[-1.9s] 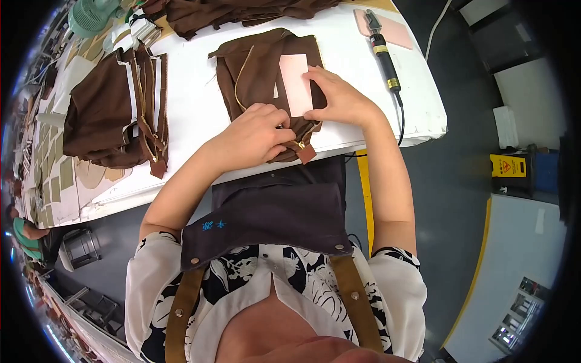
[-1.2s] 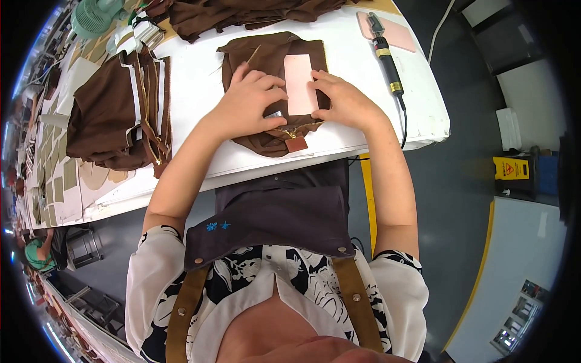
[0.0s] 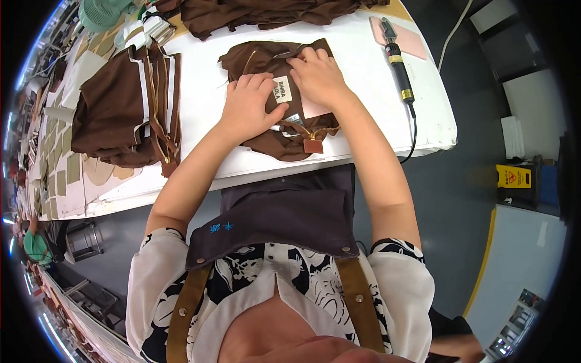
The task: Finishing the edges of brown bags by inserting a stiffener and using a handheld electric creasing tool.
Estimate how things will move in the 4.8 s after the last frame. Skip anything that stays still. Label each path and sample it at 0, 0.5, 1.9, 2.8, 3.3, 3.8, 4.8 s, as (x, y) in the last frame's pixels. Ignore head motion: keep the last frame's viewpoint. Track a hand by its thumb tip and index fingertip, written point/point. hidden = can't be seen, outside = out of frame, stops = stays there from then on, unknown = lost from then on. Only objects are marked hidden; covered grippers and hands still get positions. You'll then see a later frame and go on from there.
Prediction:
brown zippered fabric bag: (278, 91) (284, 94) (283, 80) (286, 78) (290, 81) stops
pink stiffener card: (311, 95) (311, 91) (317, 89) (311, 76) stops
electric creasing tool: (398, 67) (398, 67) (398, 67) (398, 67) (398, 55) (347, 109) (348, 149)
left hand: (282, 108)/(273, 86) (289, 114)/(283, 92) (290, 143)/(294, 124) (300, 149)/(306, 131) (307, 152)/(309, 135) (306, 151)/(310, 134) (304, 155)/(313, 133)
right hand: (294, 71)/(292, 60) (310, 130)/(296, 78) (296, 106)/(297, 65) (328, 50)/(339, 36) (399, 75)/(409, 72) (352, 136)/(353, 132) (349, 174)/(368, 176)

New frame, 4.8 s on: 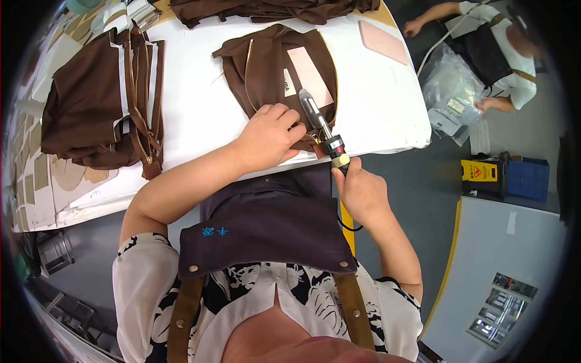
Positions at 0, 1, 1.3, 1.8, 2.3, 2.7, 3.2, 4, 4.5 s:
electric creasing tool: (334, 147) (320, 93) (313, 80) (328, 119) (352, 151) (359, 136) (331, 133) (316, 75) (370, 73)
right hand: (335, 172)/(352, 173) (322, 115)/(340, 121) (312, 98)/(330, 105) (328, 141)/(346, 146) (359, 175)/(376, 174) (365, 161)/(383, 159) (330, 154)/(348, 158) (318, 92)/(332, 103) (376, 94)/(375, 97)

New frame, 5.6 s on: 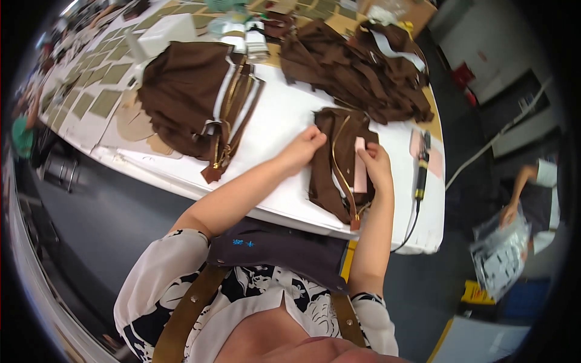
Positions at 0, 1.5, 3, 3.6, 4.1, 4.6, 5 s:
brown zippered fabric bag: (340, 163) (188, 95) stops
pink stiffener card: (360, 165) (353, 156) (368, 167) stops
brown zippered fabric bag: (389, 47) (391, 47) (305, 166) (312, 125) (304, 154) (291, 151) (303, 167)
left hand: (326, 136)/(322, 143) (358, 25)/(358, 3) (283, 161)/(273, 155) (290, 173)/(301, 162) (286, 145)/(275, 126) (286, 143)/(282, 126) (303, 151)/(325, 140)
right hand: (358, 150)/(367, 146) (360, 144)/(367, 148) (358, 161)/(366, 153) (331, 146)/(333, 132) (334, 190)/(333, 179) (303, 187)/(306, 172) (301, 187)/(297, 175)

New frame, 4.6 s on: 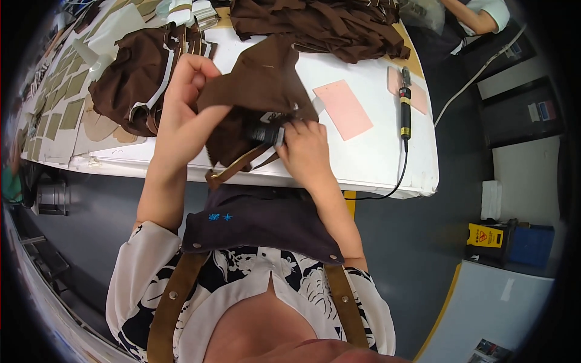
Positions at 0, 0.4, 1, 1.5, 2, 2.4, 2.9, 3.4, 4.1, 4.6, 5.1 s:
pink stiffener card: (343, 110) (343, 110) (343, 110) (343, 110) (343, 110) (343, 110) (345, 106) (333, 127) (318, 115) (309, 106) (315, 116)
brown zippered fabric bag: (257, 104) (275, 120) (271, 131) (274, 125) (273, 125) (273, 120) (277, 109) (270, 111) (270, 102) (277, 103) (272, 108)
left hand: (241, 93)/(233, 77) (269, 102)/(290, 86) (252, 108)/(267, 93) (255, 173)/(261, 163) (248, 190)/(259, 180) (268, 177)/(264, 147) (280, 167)/(281, 142) (283, 166)/(293, 140) (277, 160)/(296, 140) (272, 152)/(288, 135) (281, 169)/(298, 151)
right hand: (278, 142)/(279, 124) (277, 141)/(271, 130) (307, 148)/(303, 141) (300, 153)/(297, 136) (298, 149)/(297, 134) (309, 136)/(308, 132) (338, 121)/(369, 102) (350, 112)/(345, 114) (322, 102)/(326, 108) (309, 94)/(315, 98) (319, 103)/(322, 109)

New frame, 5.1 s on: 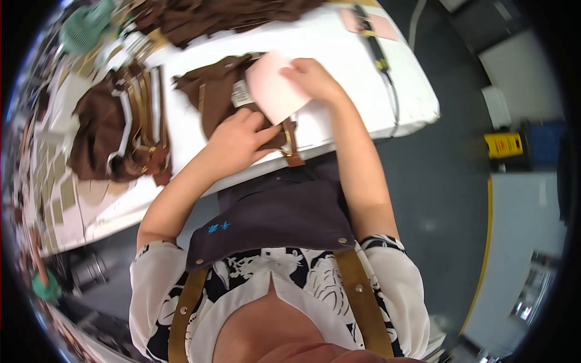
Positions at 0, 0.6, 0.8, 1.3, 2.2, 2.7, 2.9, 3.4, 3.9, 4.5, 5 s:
pink stiffener card: (277, 87) (277, 82) (278, 84) (272, 82) (260, 85) (269, 84) (265, 82) (266, 84) (267, 86) stops
left hand: (267, 153)/(276, 128) (261, 154)/(270, 132) (261, 158)/(271, 134) (262, 157)/(270, 134) (260, 157)/(265, 135) (264, 160)/(265, 133) (266, 159)/(267, 134) (266, 159)/(263, 137) (262, 134)/(260, 112) (272, 124)/(280, 96) (269, 123)/(269, 102)
right hand: (278, 74)/(285, 78) (280, 66)/(288, 70) (283, 67)/(292, 70) (285, 67)/(290, 71) (273, 118)/(268, 80) (294, 111)/(297, 98) (291, 103)/(298, 91) (280, 101)/(287, 91) (282, 119)/(294, 98) (287, 122)/(295, 106) (295, 108)/(301, 98)

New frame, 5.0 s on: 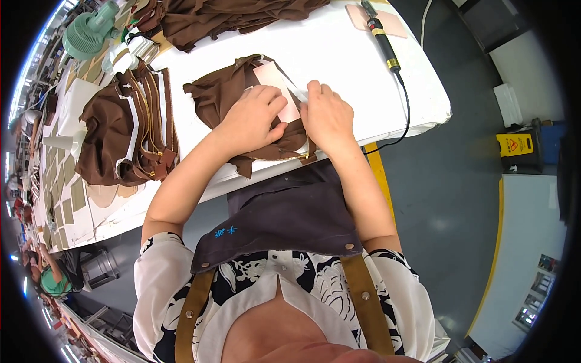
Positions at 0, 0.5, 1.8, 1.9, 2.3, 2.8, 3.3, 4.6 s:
pink stiffener card: (277, 91) (275, 87) (286, 90) (287, 90) (286, 89) (283, 90) (289, 87) (284, 86)
brown zippered fabric bag: (247, 111) (248, 109) (257, 106) (255, 107) (258, 108) (256, 107) (261, 103) (257, 99)
left hand: (281, 125)/(281, 104) (283, 126)/(275, 97) (286, 121)/(278, 99) (283, 117)/(278, 98) (281, 118)/(278, 98) (282, 119)/(277, 98) (286, 118)/(282, 98) (277, 107)/(274, 88)
right hand: (308, 110)/(314, 100) (292, 77)/(295, 78) (301, 97)/(304, 82) (306, 120)/(314, 101) (308, 91)/(312, 88) (304, 71)/(306, 61) (302, 53)/(305, 57) (285, 84)/(295, 88)

